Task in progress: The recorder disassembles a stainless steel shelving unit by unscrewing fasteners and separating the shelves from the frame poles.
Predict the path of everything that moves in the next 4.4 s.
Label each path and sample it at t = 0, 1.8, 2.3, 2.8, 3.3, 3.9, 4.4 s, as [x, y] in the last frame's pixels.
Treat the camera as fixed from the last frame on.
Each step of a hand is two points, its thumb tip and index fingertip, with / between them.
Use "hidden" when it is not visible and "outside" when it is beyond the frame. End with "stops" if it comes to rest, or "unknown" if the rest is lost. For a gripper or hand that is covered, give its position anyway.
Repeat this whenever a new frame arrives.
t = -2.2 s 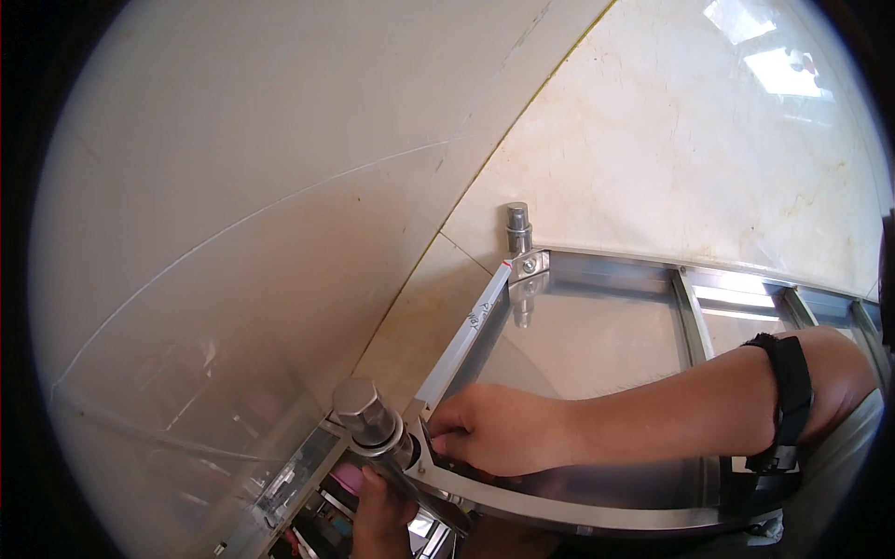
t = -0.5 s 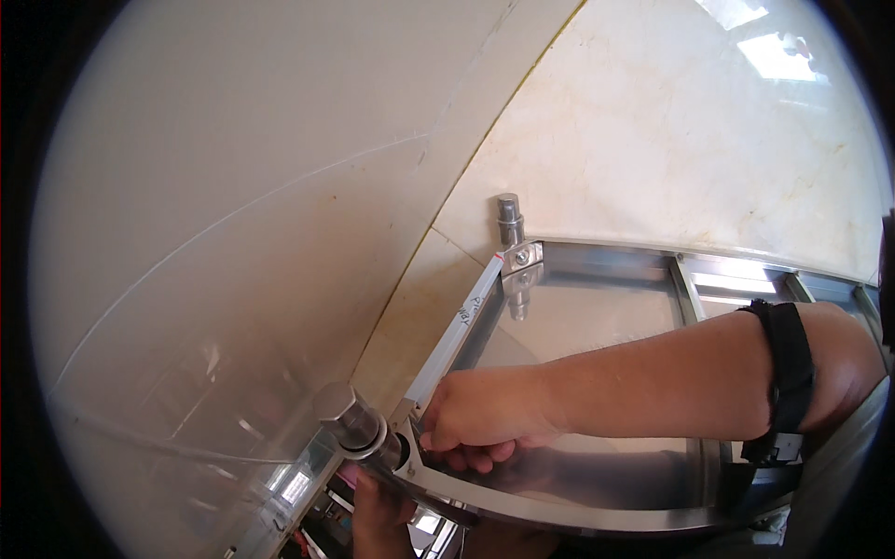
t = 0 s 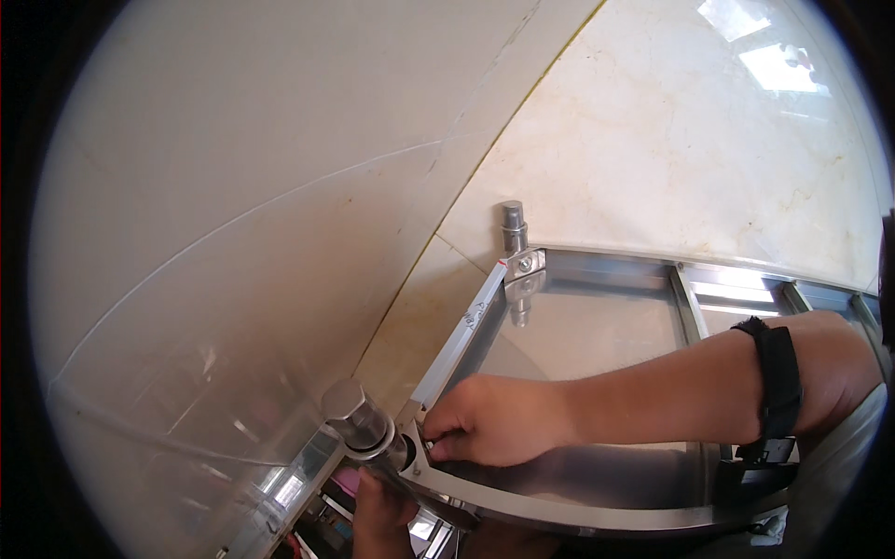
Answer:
stainless steel shelf with two attached poles: [664, 321] [867, 186] stops
left hand: [354, 471]/[398, 425] [386, 477]/[408, 464] unknown

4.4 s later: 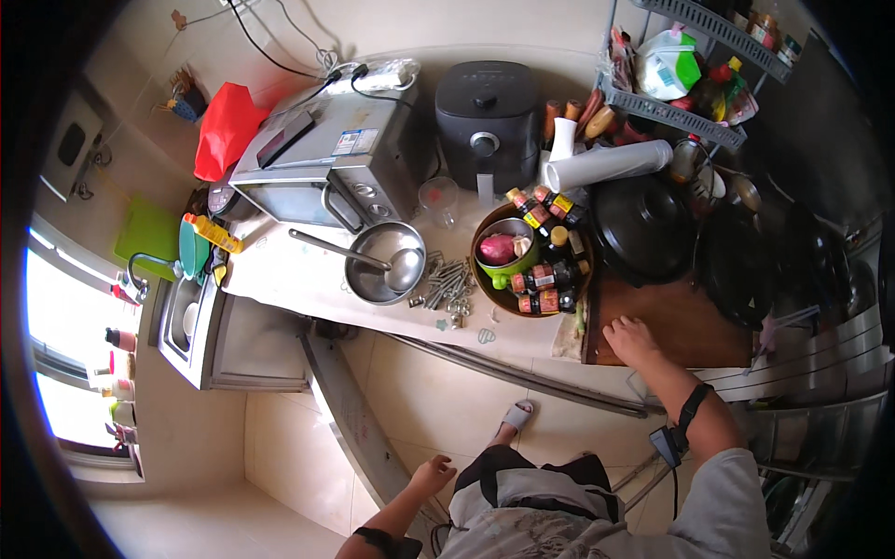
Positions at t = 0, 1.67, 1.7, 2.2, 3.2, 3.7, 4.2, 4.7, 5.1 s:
stainless steel shelf with two attached poles: [357, 433] [357, 433] [357, 433] outside outside stops
left hand: [454, 472]/[446, 462] [564, 557]/outside [567, 555]/[573, 558] [572, 539]/[574, 542] [579, 548]/[579, 552] stops
right hand: [614, 339]/[614, 335] outside outside outside outside outside outside stops

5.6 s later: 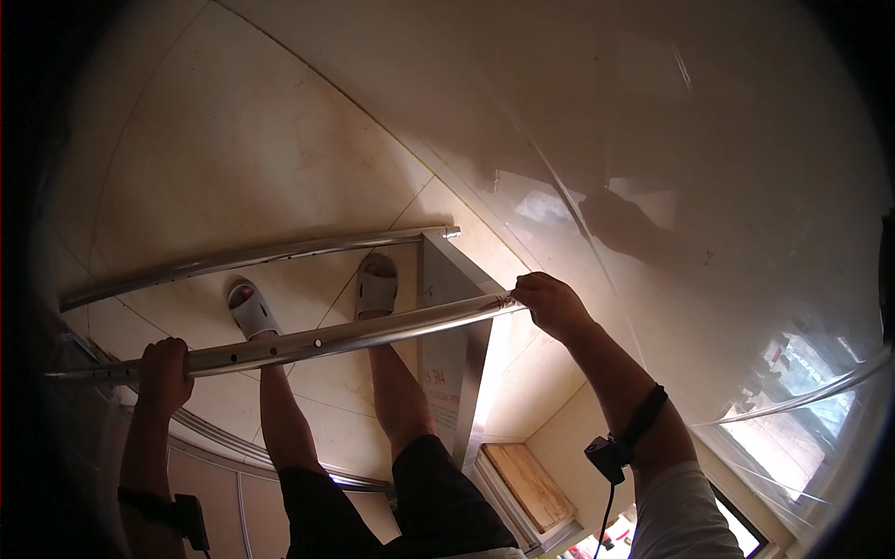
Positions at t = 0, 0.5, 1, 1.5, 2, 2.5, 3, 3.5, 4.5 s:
right hand: [529, 300]/[517, 296] [528, 302]/[517, 304] [531, 293]/[529, 289] [523, 298]/[518, 297] [530, 300]/[519, 301] [518, 301]/[518, 304] [527, 298]/[517, 295] [527, 300]/[521, 297] [491, 341]/[511, 323]

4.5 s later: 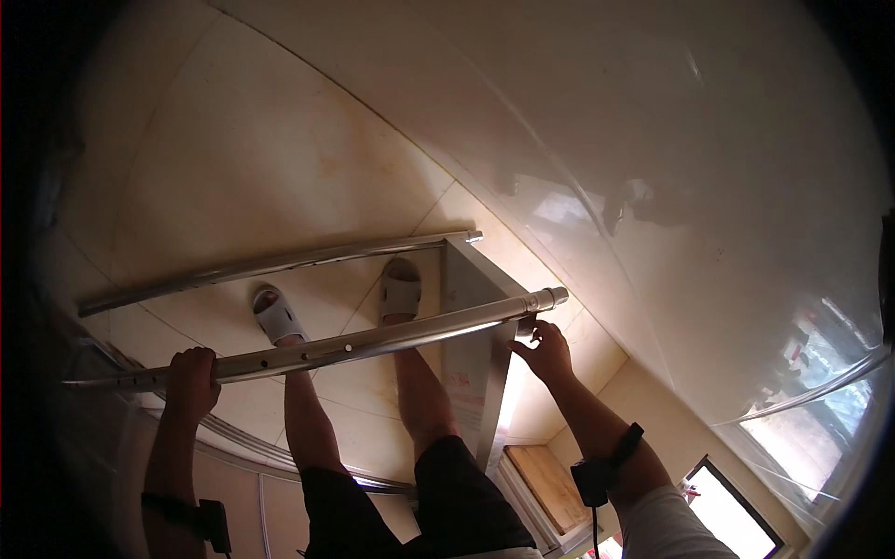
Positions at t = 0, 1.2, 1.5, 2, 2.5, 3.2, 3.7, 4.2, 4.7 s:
stainless steel shelf with two attached poles: [480, 398] [480, 395] [480, 396] [482, 396] [482, 396] [483, 396] [480, 398] [465, 416] [461, 405]
left hand: [214, 381]/[210, 367] [213, 375]/[210, 362] [214, 378]/[210, 363] [214, 379]/[210, 362] [213, 379]/[210, 362] [213, 380]/[209, 362] [210, 378]/[207, 366] [213, 371]/[211, 354] [188, 381]/[188, 343]
right hand: [513, 344]/[533, 325] [541, 303]/[540, 303] [548, 301]/[539, 303] [535, 298]/[538, 301] [545, 303]/[539, 302] [546, 301]/[535, 302] [531, 298]/[535, 297] [518, 444]/[518, 441] [409, 528]/[405, 523]

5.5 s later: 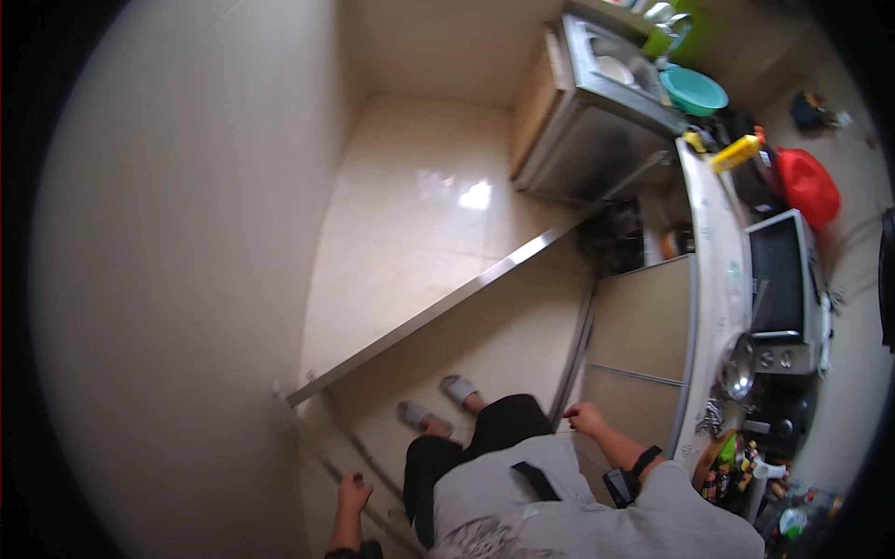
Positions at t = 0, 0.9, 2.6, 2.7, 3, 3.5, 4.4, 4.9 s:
stainless steel shelf with two attached poles: [482, 284] [399, 341] [372, 380] [415, 371] [401, 371] [388, 383] [430, 318] [436, 324]
left hand: [369, 487]/[360, 475] [392, 558]/[387, 557] outside outside outside outside [429, 504]/[427, 493] [418, 487]/[419, 479]
right hand: [572, 420]/[565, 418] [422, 417]/[416, 413] [398, 539]/[396, 537] [403, 537]/[401, 535] [399, 545]/[396, 543] [387, 556]/[379, 554] [389, 355]/[375, 330] [397, 343]/[392, 337]

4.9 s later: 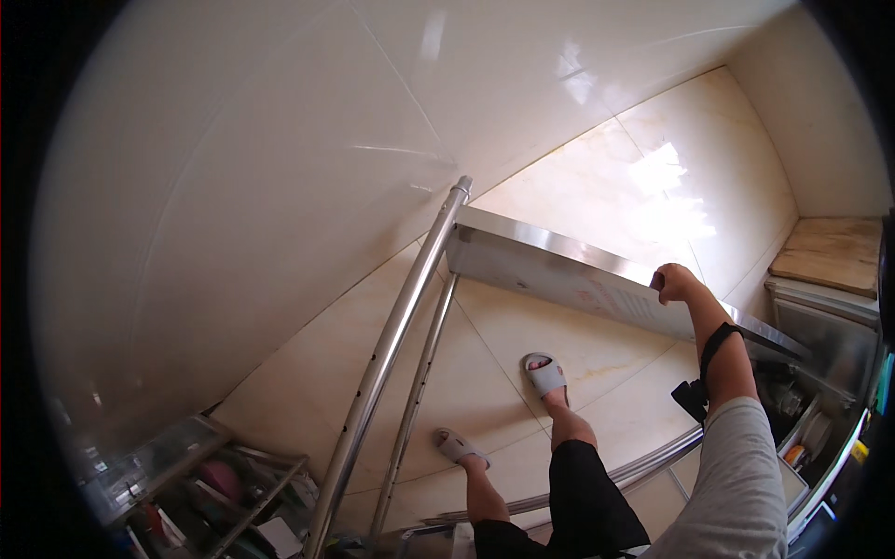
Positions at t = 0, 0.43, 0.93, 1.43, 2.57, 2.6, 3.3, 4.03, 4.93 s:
stainless steel shelf with two attached poles: [629, 296] [607, 320] [599, 336] [650, 307] [690, 346] [689, 348] [692, 350] [663, 324] [663, 324]
left hand: [460, 436]/[465, 425] [461, 420]/[465, 411] [431, 427]/[430, 420] unknown
right hand: [665, 302]/[662, 289] [657, 292]/[645, 286] [625, 278]/[626, 266] [673, 359]/[675, 344] outside/[628, 555] outside/[622, 558] outside [673, 549]/[676, 542] [722, 465]/[727, 455]

